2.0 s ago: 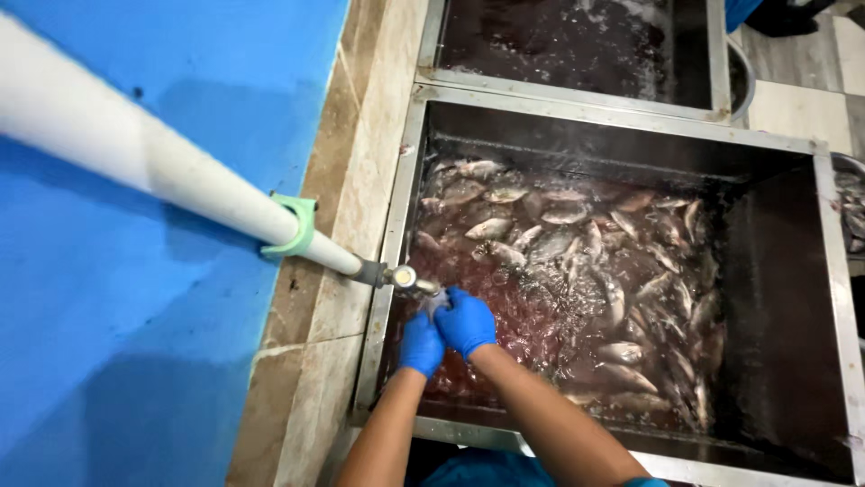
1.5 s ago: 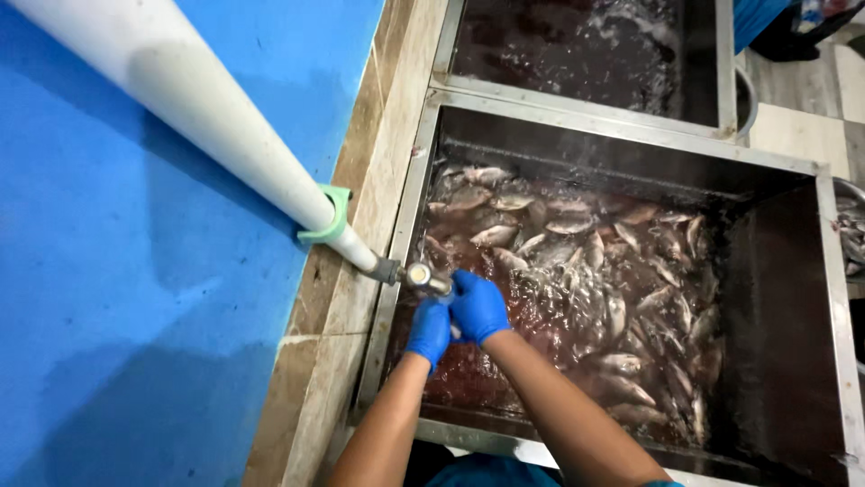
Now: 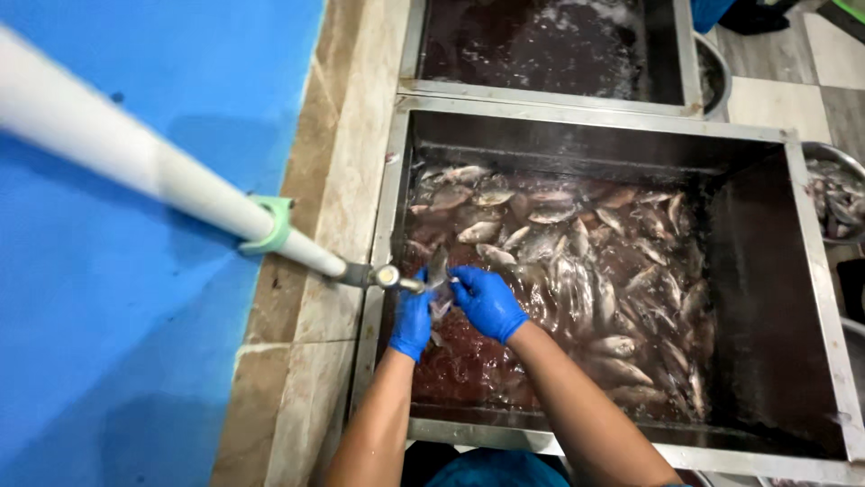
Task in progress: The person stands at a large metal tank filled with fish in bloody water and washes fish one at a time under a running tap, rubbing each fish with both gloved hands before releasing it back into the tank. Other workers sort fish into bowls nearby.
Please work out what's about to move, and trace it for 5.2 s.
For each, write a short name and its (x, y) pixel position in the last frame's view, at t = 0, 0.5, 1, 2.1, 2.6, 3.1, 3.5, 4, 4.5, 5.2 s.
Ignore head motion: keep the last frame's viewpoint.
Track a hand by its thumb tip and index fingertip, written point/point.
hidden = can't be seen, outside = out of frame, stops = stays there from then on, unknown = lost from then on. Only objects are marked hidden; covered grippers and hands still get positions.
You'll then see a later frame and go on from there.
small silver-gray fish: (438, 277) (730, 355) hidden hidden hidden hidden hidden hidden hidden hidden
small silver-gray fish: hidden hidden hidden (434, 293) (440, 280) (440, 290) (438, 291) (435, 290) (459, 297) (438, 308)
left hand: (430, 285)/(439, 266) (428, 361)/(422, 368) (543, 384)/(546, 384) (439, 298)/(441, 292) (449, 290)/(446, 279) (441, 280)/(449, 289) (418, 281)/(419, 285) (440, 293)/(436, 290) (449, 303)/(440, 305) (445, 310)/(440, 296)
right hand: (453, 285)/(446, 270) (720, 367)/(720, 365) (831, 438)/(822, 429) (427, 289)/(436, 290) (449, 280)/(454, 280) (440, 296)/(443, 280) (432, 305)/(431, 299) (434, 316)/(426, 312) (451, 318)/(443, 322) (452, 307)/(450, 298)

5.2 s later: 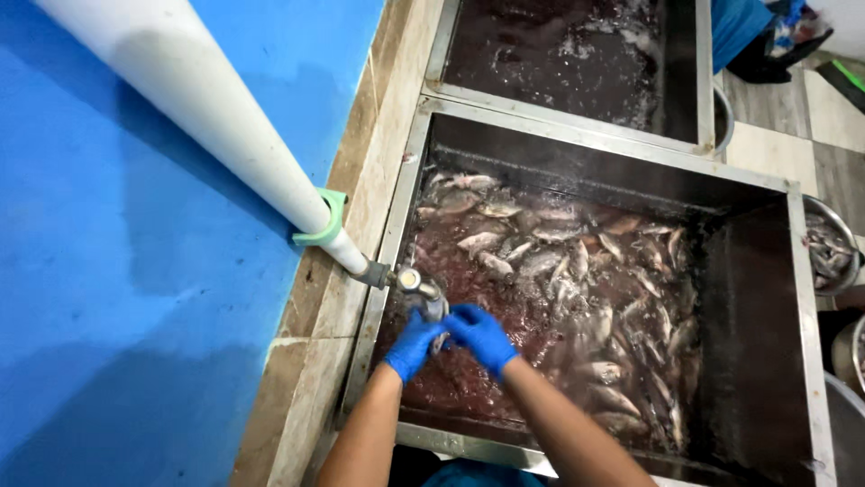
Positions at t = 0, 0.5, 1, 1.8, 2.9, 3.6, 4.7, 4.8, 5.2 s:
small silver-gray fish: (435, 314) (428, 304) (430, 302) (729, 438) hidden hidden hidden hidden hidden
small silver-gray fish: hidden hidden hidden hidden (421, 333) (444, 274) (436, 294) (437, 297) (460, 307)
left hand: (442, 317)/(437, 302) (423, 305)/(422, 307) (429, 302)/(431, 311) (446, 378)/(443, 377) (426, 311)/(427, 302) (451, 298)/(448, 300) (417, 304)/(421, 309) (420, 307)/(422, 308) (439, 314)/(426, 321)
right hand: (450, 313)/(448, 305) (427, 308)/(433, 299) (435, 303)/(441, 297) (714, 457)/(717, 457) (409, 311)/(424, 315) (454, 284)/(457, 285) (430, 329)/(423, 325) (433, 334)/(424, 329) (442, 331)/(428, 336)

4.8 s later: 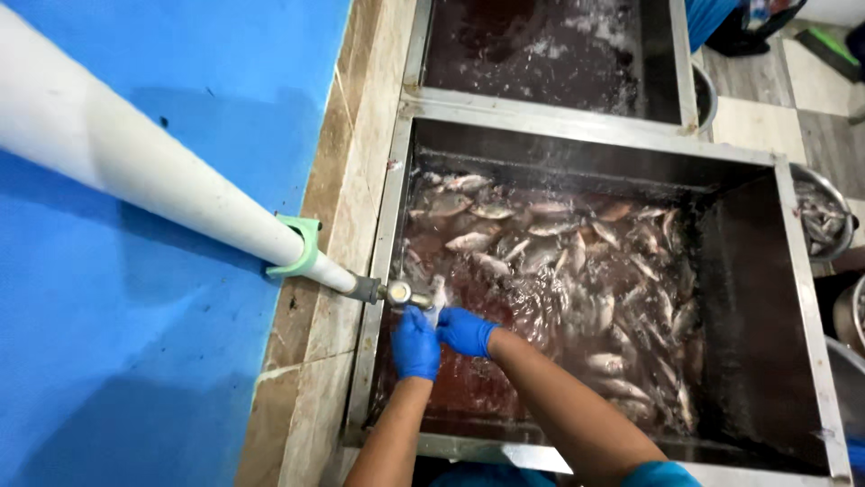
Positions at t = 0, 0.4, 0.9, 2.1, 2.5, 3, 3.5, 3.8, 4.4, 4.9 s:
small silver-gray fish: (435, 299) (459, 307) (487, 335) (427, 323) (426, 306) (429, 305) (411, 331) (488, 369) hidden hidden
left hand: (419, 310)/(421, 310) (439, 315)/(427, 324) (477, 360)/(471, 329) (422, 304)/(431, 322) (421, 307)/(428, 306) (424, 305)/(427, 307) (403, 314)/(401, 315) (454, 362)/(462, 358) (467, 292)/(466, 281) (452, 311)/(452, 310)
right hand: (434, 336)/(425, 332) (443, 333)/(430, 339) (478, 354)/(484, 364) (456, 330)/(458, 318) (426, 305)/(435, 298) (428, 305)/(432, 295) (405, 316)/(414, 312) (500, 371)/(502, 360) outside/(817, 486) (482, 364)/(491, 345)

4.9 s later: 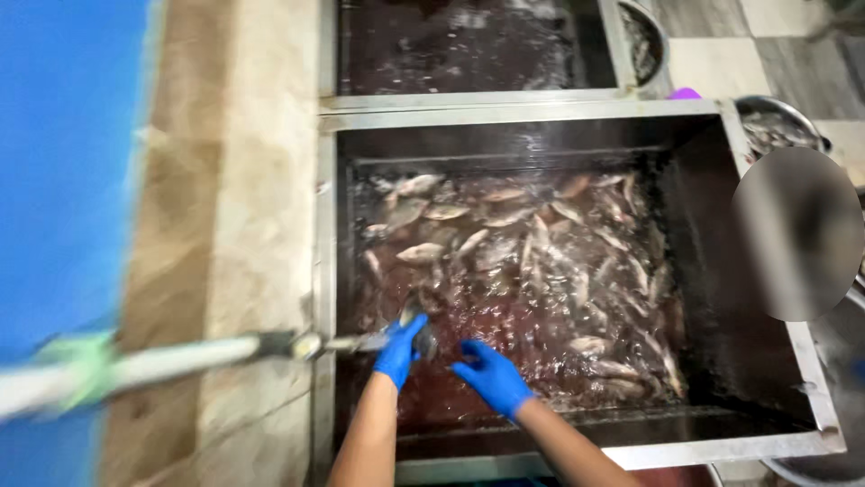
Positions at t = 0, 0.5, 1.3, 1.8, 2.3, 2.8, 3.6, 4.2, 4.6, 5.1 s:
small silver-gray fish: (418, 329) (407, 324) (399, 293) (418, 306) (392, 304) (398, 320) (402, 303) (413, 299) (402, 323) (405, 330)
left hand: (423, 316)/(423, 315) (395, 318)/(401, 314) (403, 304)/(411, 312) (412, 304)/(423, 311) (398, 300)/(403, 293) (403, 305)/(414, 307) (393, 318)/(400, 322) (402, 311)/(396, 317) (401, 319)/(407, 325) (398, 326)/(408, 336)
right hand: (457, 368)/(465, 345) (403, 318)/(393, 328) (404, 309)/(409, 314) (417, 314)/(423, 304) (392, 325)/(382, 313) (395, 325)/(390, 307) (398, 337)/(399, 335) (422, 318)/(430, 321) (398, 318)/(403, 309) (389, 321)/(398, 314)

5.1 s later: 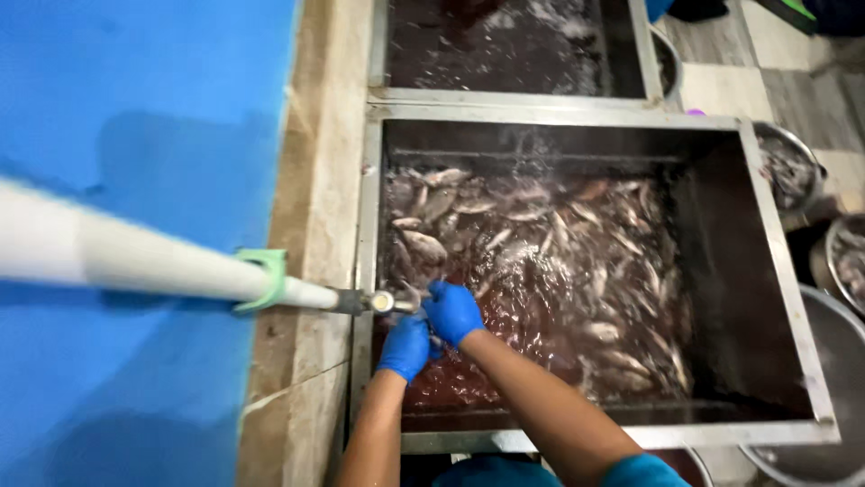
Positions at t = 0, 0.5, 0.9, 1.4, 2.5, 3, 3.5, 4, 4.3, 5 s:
small silver-gray fish: (428, 318) (585, 349) (856, 359) hidden hidden hidden hidden hidden hidden hidden
small silver-gray fish: hidden hidden hidden (458, 346) (426, 288) (432, 295) (448, 280) (425, 290) (424, 296) (415, 299)
left hand: (422, 314)/(429, 324) (434, 336)/(443, 346) (452, 338)/(451, 334) (471, 339)/(471, 348) (434, 293)/(440, 301) (438, 305)/(444, 308) (437, 293)/(448, 308) (423, 303)/(421, 302) (412, 309)/(414, 312) (396, 294)/(406, 291)
right hand: (416, 308)/(423, 302) (595, 338)/(588, 340) (842, 397)/(833, 400) (532, 374)/(527, 341) (433, 304)/(432, 295) (437, 300)/(442, 303) (446, 295)/(451, 281) (427, 317)/(426, 311) (425, 322)/(423, 321) (443, 300)/(438, 300)

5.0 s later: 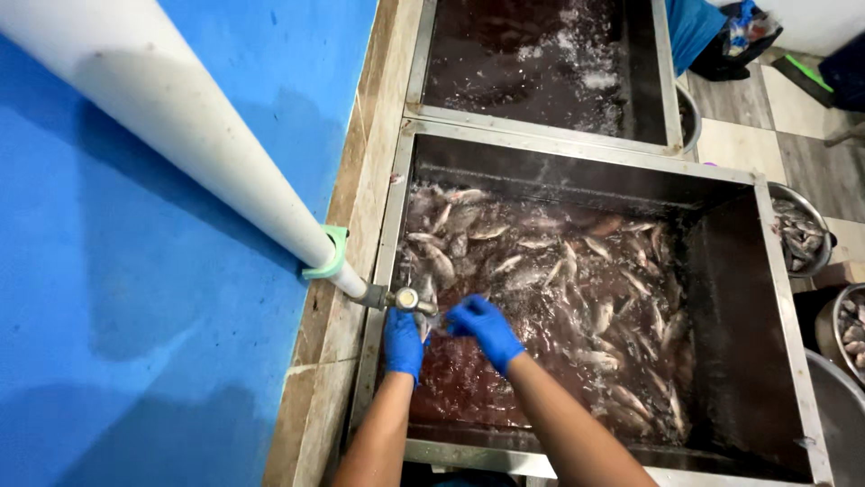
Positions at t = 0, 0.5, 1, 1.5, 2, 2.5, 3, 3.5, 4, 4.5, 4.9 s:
small silver-gray fish: (426, 310) (436, 330) (426, 323) (430, 333) (410, 335) (663, 419) hidden hidden hidden hidden hidden
small silver-gray fish: hidden hidden hidden (478, 308) (478, 308) (468, 319) (462, 311) (418, 336) (443, 321) (473, 328) (444, 301)
left hand: (408, 303)/(418, 301) (436, 316)/(451, 335) (422, 319)/(425, 325) (422, 331)/(424, 332) (400, 333)/(405, 337) (452, 322)/(438, 328) (472, 330)/(459, 323) (414, 330)/(419, 319) (446, 324)/(451, 326) (480, 328)/(475, 337) (452, 320)/(454, 323)
right hand: (453, 314)/(448, 313) (437, 320)/(441, 315) (425, 317)/(427, 309) (424, 323)/(427, 311) (406, 321)/(410, 321) (677, 428)/(665, 428) (693, 484)/(678, 478) (412, 332)/(425, 316) (447, 326)/(452, 325) (494, 295)/(507, 287) (455, 307)/(457, 310)

